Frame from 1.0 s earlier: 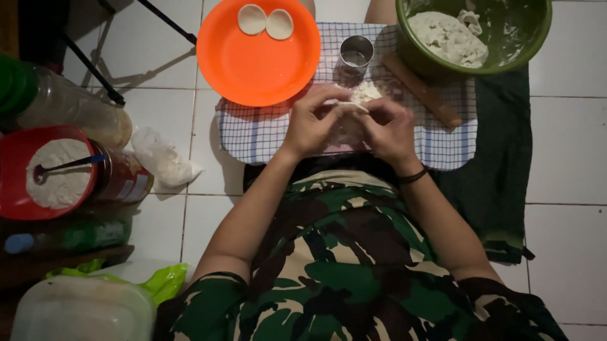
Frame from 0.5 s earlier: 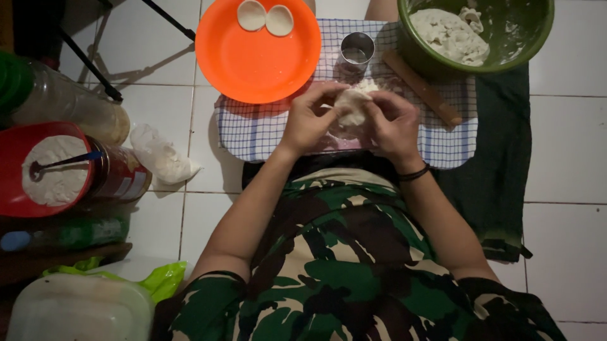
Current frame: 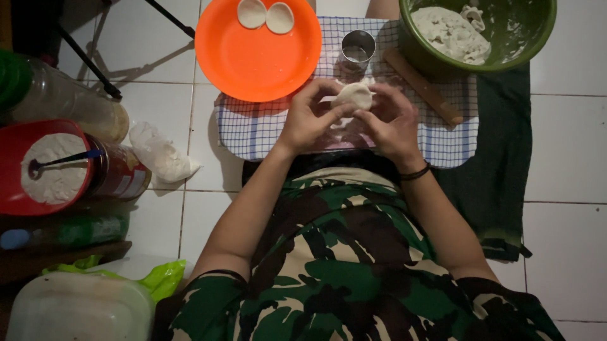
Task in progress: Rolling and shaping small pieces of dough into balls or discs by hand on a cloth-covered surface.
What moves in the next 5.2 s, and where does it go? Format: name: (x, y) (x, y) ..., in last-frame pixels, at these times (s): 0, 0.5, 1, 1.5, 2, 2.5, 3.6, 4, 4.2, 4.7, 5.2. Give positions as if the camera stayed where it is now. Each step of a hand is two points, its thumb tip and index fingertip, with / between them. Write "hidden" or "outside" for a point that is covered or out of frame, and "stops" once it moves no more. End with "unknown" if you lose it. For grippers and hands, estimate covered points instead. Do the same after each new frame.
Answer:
flat white dough disc: (354, 98) (339, 104) (343, 98) (341, 99) (346, 103) (344, 100) (376, 139) (376, 139) (382, 140) (340, 95) (347, 100)
left hand: (353, 106)/(344, 88) (347, 99)/(343, 87) (340, 92)/(338, 81) (335, 95)/(334, 71) (335, 96)/(340, 73) (332, 93)/(334, 64) (367, 121)/(355, 112) (384, 156)/(377, 132) (382, 149)/(380, 131) (319, 78)/(339, 84) (332, 89)/(342, 84)
right hand: (351, 112)/(367, 84) (341, 122)/(345, 110) (384, 84)/(383, 86) (377, 100)/(379, 95) (354, 92)/(360, 85) (335, 135)/(333, 97) (401, 97)/(393, 85) (394, 95)/(394, 84) (394, 93)/(395, 84) (384, 99)/(387, 88) (370, 91)/(373, 88)

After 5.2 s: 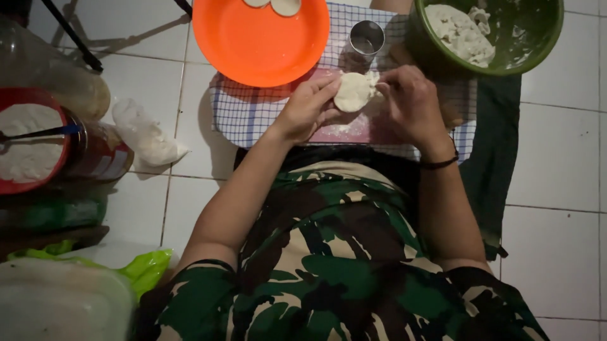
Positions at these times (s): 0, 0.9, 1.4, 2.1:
right hand: (377, 85)/(380, 83) (358, 92)/(361, 94) (363, 81)/(365, 83) (343, 119)/(339, 89)

